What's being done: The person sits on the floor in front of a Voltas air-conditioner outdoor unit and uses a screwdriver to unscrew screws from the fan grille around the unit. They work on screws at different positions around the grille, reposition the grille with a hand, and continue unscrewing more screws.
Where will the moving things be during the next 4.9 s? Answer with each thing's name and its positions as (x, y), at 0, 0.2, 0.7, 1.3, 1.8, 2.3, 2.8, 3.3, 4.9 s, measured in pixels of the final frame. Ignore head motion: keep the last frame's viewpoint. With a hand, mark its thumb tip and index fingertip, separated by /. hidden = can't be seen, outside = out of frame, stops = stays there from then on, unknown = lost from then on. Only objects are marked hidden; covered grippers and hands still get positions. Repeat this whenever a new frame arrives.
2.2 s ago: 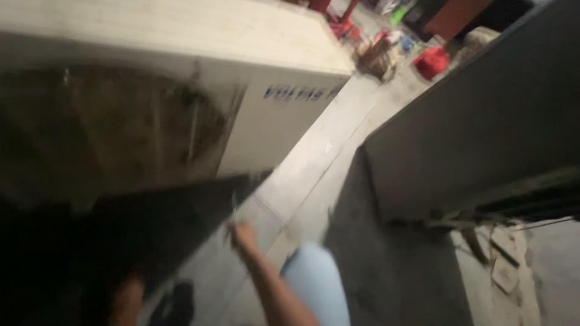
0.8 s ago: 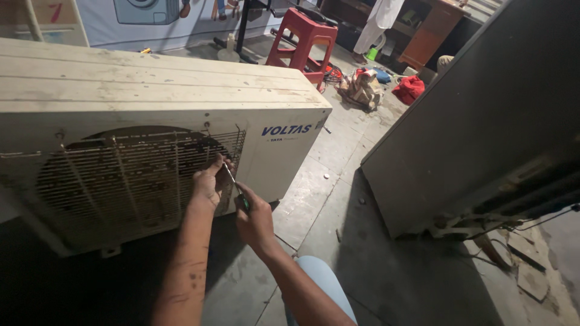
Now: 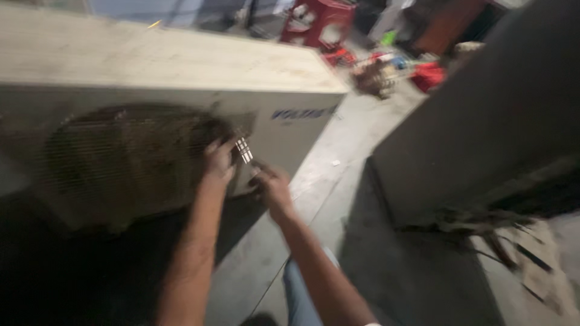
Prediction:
green-handled screwdriver: (251, 166) (255, 159) (246, 147) (238, 138) (236, 138) (246, 135) (251, 135) (250, 134) (236, 143)
left hand: (240, 130)/(238, 125) (242, 127)/(244, 123) (227, 112)/(233, 105) (223, 109)/(232, 101) (224, 109)/(232, 103) (223, 110)/(239, 113) (236, 112)/(242, 125) (240, 110)/(249, 119) unknown
right hand: (253, 173)/(251, 160) (258, 174)/(258, 159) (247, 159)/(246, 142) (239, 147)/(237, 130) (238, 148)/(237, 131) (255, 134)/(244, 126) (251, 131)/(249, 133) (255, 130)/(252, 136) (232, 116)/(226, 122)

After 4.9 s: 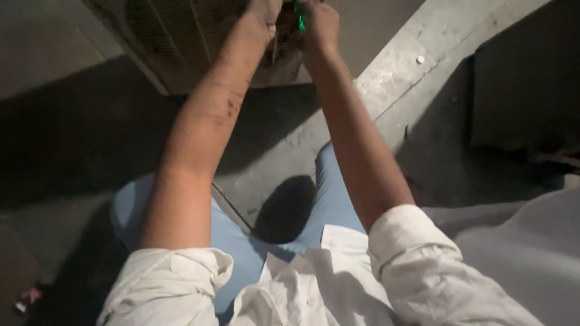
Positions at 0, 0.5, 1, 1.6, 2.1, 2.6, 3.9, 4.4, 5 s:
green-handled screwdriver: (301, 16) (295, 9) (290, 2) (292, 4) (290, 6) (291, 13) (304, 146) (250, 154) (326, 77)

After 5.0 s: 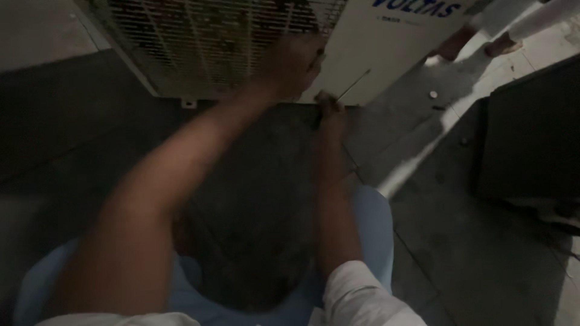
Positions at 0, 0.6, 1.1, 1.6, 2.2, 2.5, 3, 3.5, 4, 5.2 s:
green-handled screwdriver: (335, 101) (359, 77) (344, 78) (339, 88) (338, 82) (338, 85) (339, 79) (341, 81) (338, 81) (338, 69)
left hand: (319, 56)/(313, 51) (334, 63)/(338, 64) (320, 45)/(325, 48) (323, 40)/(329, 43) (325, 40)/(334, 39) (324, 39)/(331, 37) (327, 39)/(334, 38) (330, 37)/(334, 40) (328, 37)/(333, 40) (329, 39)/(335, 45)
right hand: (322, 89)/(319, 91) (347, 62)/(340, 62) (341, 92)/(345, 67) (334, 97)/(340, 74) (333, 93)/(341, 72) (338, 91)/(336, 75) (336, 96)/(343, 73) (336, 93)/(343, 71) (332, 86)/(342, 69) (331, 89)/(340, 69)

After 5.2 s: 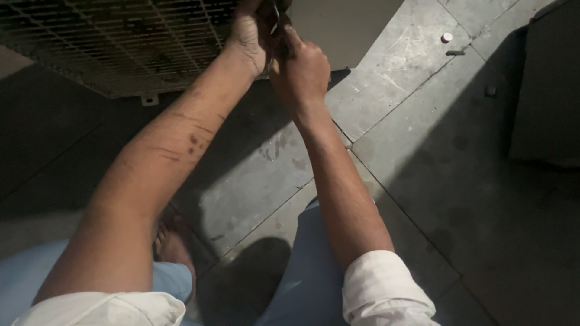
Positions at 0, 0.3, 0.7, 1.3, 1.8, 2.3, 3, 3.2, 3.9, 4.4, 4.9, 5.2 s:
green-handled screwdriver: (280, 27) (274, 25) (272, 16) (272, 27) (267, 20) (270, 21) (277, 33) (274, 23) (286, 35) (278, 39) (296, 33) (289, 32)
left hand: outside outside outside outside outside outside outside outside outside outside/(281, 2) outside outside/(294, 3)
right hand: (277, 53)/(282, 26) (271, 47)/(276, 27) (269, 35)/(274, 15) (264, 36)/(271, 17) (266, 19)/(272, 24) (270, 22)/(280, 23) (279, 27)/(282, 23) (277, 33)/(290, 28) (280, 28)/(283, 35) (283, 13)/(275, 19) (298, 23)/(294, 33) (293, 25)/(293, 36)

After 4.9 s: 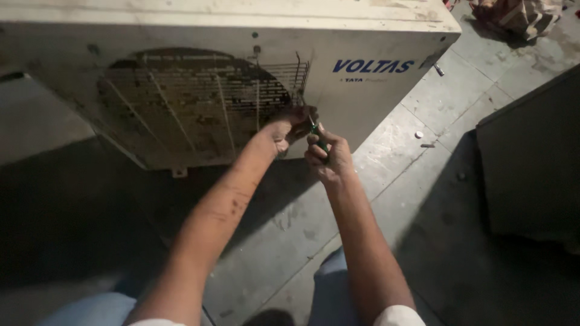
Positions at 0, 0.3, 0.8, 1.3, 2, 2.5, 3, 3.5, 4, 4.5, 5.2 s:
green-handled screwdriver: (315, 130) (311, 130) (305, 131) (299, 135) (301, 136) (305, 138) (269, 207) (191, 245) (176, 255) (177, 258) (184, 212)
left hand: (308, 108)/(313, 107) (309, 107)/(312, 110) (300, 108)/(306, 112) (299, 112)/(305, 114) (300, 110)/(302, 120) (305, 108)/(309, 117) (275, 182)/(274, 186) (195, 203)/(186, 198) (183, 210)/(179, 202) (178, 223)/(178, 223) (166, 171)/(177, 173)
right hand: (318, 124)/(314, 130) (314, 125)/(314, 132) (312, 123)/(310, 125) (300, 121)/(301, 125) (305, 123)/(301, 129) (311, 127)/(307, 133) (265, 218)/(271, 219) (264, 229)/(269, 223) (264, 219)/(262, 203) (208, 223)/(207, 214) (179, 183)/(182, 175)

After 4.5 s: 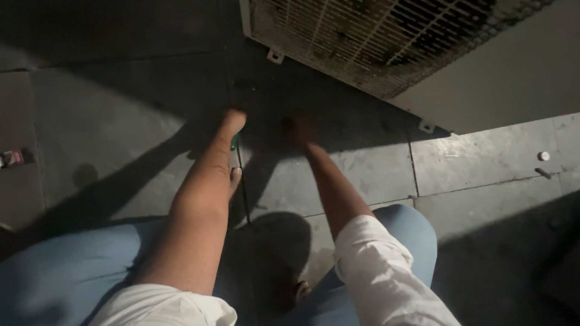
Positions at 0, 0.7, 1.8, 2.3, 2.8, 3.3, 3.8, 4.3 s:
green-handled screwdriver: (236, 138) (267, 100) outside outside outside outside outside outside
left hand: (250, 107)/(249, 107) (273, 48)/(280, 56) outside outside outside outside outside outside
right hand: (277, 122)/(279, 114) (275, 67)/(280, 62) (352, 1)/outside (366, 1)/outside outside outside outside outside

